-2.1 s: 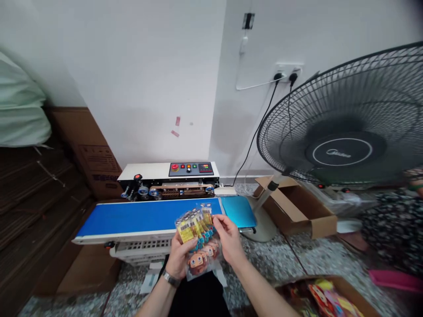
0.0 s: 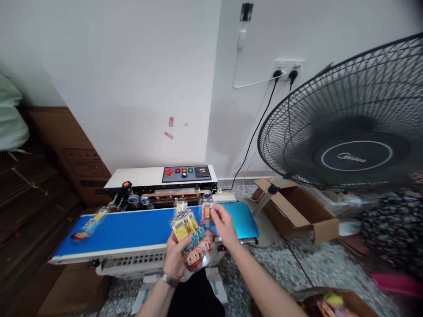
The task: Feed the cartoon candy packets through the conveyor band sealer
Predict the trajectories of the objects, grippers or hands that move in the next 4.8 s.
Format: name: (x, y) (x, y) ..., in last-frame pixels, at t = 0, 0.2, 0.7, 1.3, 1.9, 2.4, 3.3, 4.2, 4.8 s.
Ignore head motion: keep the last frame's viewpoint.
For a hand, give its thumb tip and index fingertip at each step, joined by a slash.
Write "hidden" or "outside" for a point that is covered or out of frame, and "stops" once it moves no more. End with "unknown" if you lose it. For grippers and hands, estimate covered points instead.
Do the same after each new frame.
cartoon candy packet: (207, 218) (225, 215) (191, 208) (191, 208) (191, 208) hidden hidden hidden hidden
cartoon candy packet: hidden hidden hidden (207, 222) (211, 210) (169, 216) (169, 216) hidden hidden
cartoon candy packet: hidden hidden hidden hidden hidden (213, 217) (224, 212) (153, 217) (153, 217)
cartoon candy packet: hidden hidden hidden hidden hidden hidden hidden (220, 211) (173, 214)
right hand: (214, 210)/(210, 210) (227, 201)/(224, 203) (202, 213)/(199, 211) (211, 213)/(212, 216) (216, 197)/(216, 195) (218, 206)/(216, 208) (226, 201)/(224, 201) (221, 203)/(220, 201) (207, 217)/(203, 217)

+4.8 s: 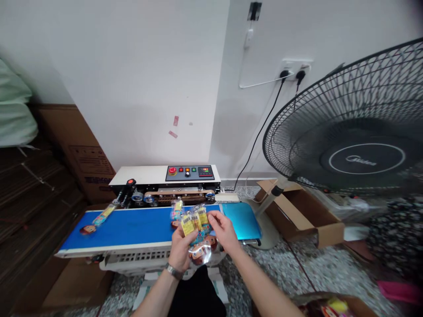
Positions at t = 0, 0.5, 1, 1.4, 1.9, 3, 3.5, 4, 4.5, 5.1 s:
bunch of yellow-label cartoon candy packets: (194, 234) (195, 238) (192, 236) (193, 236) (192, 237) (192, 236) (201, 241) (198, 240) (199, 238) (193, 240)
cartoon candy packet: (204, 225) (217, 219) (226, 214) (206, 208) (164, 216) hidden hidden hidden hidden hidden
cartoon candy packet: hidden hidden hidden hidden (227, 212) (145, 216) (145, 216) hidden hidden hidden
cartoon candy packet: hidden hidden hidden hidden hidden (222, 212) (195, 216) hidden hidden hidden
cartoon candy packet: hidden hidden hidden hidden hidden hidden (215, 220) hidden hidden (223, 212)
left hand: (198, 229)/(194, 220) (200, 231)/(197, 223) (195, 231)/(193, 224) (195, 230)/(193, 223) (195, 231)/(193, 225) (194, 229)/(192, 222) (206, 234)/(205, 218) (203, 235)/(204, 226) (202, 233)/(202, 224) (195, 232)/(194, 225)
right hand: (210, 216)/(207, 217) (220, 206)/(216, 208) (231, 203)/(227, 203) (214, 204)/(212, 199) (229, 205)/(227, 205) (226, 203)/(224, 205) (220, 216)/(216, 215) (213, 222)/(207, 212) (211, 222)/(210, 206) (226, 207)/(225, 207)

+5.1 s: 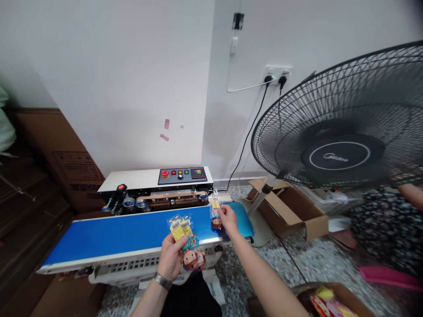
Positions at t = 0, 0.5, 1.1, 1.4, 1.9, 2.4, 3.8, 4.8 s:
bunch of yellow-label cartoon candy packets: (186, 243) (189, 235) (190, 241) (189, 237) (189, 238) hidden hidden hidden
cartoon candy packet: (215, 213) (182, 209) (182, 209) (182, 209) hidden hidden hidden hidden
cartoon candy packet: hidden hidden hidden (197, 233) (197, 233) (217, 214) (100, 230) hidden
cartoon candy packet: hidden hidden hidden hidden hidden (183, 245) (192, 240) (216, 211)
left hand: (188, 235)/(187, 227) (190, 229)/(188, 220) (191, 232)/(190, 227) (190, 230)/(190, 224) (191, 231)/(190, 225) (186, 233)/(185, 229) (184, 223)/(184, 216) (175, 249)/(174, 241)
right hand: (219, 207)/(218, 208) (198, 226)/(195, 222) (196, 227)/(190, 218) (198, 226)/(196, 210) (198, 229)/(198, 213) (218, 206)/(218, 204) (191, 236)/(190, 233) (218, 208)/(217, 208)

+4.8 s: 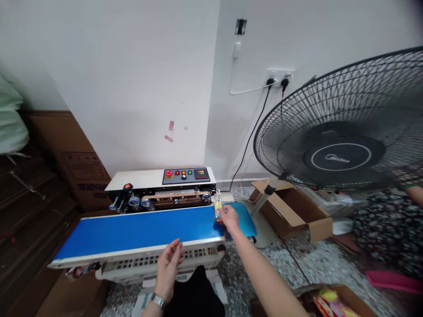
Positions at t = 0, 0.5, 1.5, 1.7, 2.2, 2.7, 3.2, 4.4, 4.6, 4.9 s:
bunch of pink cartoon candy packets: hidden hidden outside outside outside outside (257, 309) (185, 237) (186, 237) (190, 237)
cartoon candy packet: (219, 211) (203, 211) hidden hidden hidden hidden hidden hidden hidden hidden
pink cartoon candy packet: hidden hidden hidden hidden hidden hidden hidden (220, 212) (211, 213) (189, 209)
left hand: (180, 246)/(179, 240) (187, 261)/(185, 253) (198, 276)/(191, 264) (197, 278)/(190, 264) (198, 280)/(191, 265) (212, 285)/(207, 269) (262, 302)/(258, 278) (185, 228)/(183, 221) (188, 230)/(185, 222) (191, 229)/(187, 221)
right hand: (220, 208)/(220, 208) (209, 208)/(211, 203) outside outside outside outside (262, 281)/(256, 250) (225, 203)/(223, 205) (216, 204)/(214, 205) (199, 214)/(198, 214)

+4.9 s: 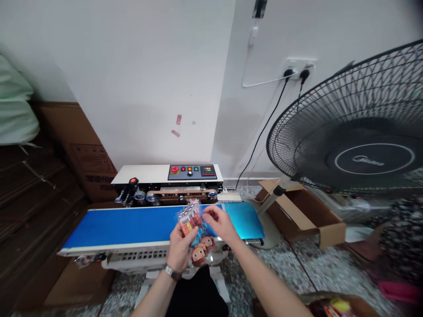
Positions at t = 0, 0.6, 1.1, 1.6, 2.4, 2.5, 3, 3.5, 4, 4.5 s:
pink cartoon candy packet: hidden hidden (222, 216) (216, 210) (142, 218) (142, 218) (142, 218) hidden hidden hidden
pink cartoon candy packet: hidden hidden hidden hidden (220, 213) (216, 211) (174, 214) (174, 214) (174, 214) hidden
pink cartoon candy packet: hidden hidden hidden hidden hidden hidden (210, 225) (216, 210) (175, 215) (175, 215)
right hand: (206, 212)/(204, 212) (206, 216)/(206, 218) (225, 204)/(222, 206) (221, 202)/(220, 198) (220, 203)/(220, 198) (216, 203)/(217, 197) (215, 212)/(211, 212) (222, 202)/(220, 200) (206, 223)/(204, 218) (224, 202)/(223, 203)

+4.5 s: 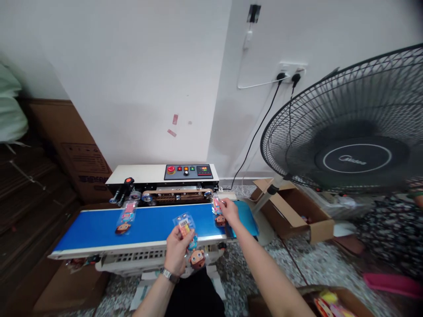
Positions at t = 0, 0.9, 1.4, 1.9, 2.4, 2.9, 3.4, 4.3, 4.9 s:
bunch of yellow-label cartoon candy packets: hidden hidden hidden outside outside outside outside outside (201, 255)
pink cartoon candy packet: (218, 211) (143, 211) (143, 211) hidden hidden hidden hidden hidden hidden
pink cartoon candy packet: (190, 240) (220, 213) (187, 215) hidden hidden hidden hidden hidden hidden
left hand: (194, 230)/(190, 225) (190, 233)/(190, 225) (193, 254)/(191, 244) (201, 284)/(196, 268) (203, 286)/(196, 269) (202, 287)/(196, 269) (202, 287)/(196, 270) outside/(264, 307) (204, 256)/(200, 238)
right hand: (220, 202)/(219, 203) (219, 207)/(220, 205) (225, 240)/(221, 225) outside outside outside outside outside/(262, 292) (219, 234)/(214, 233)

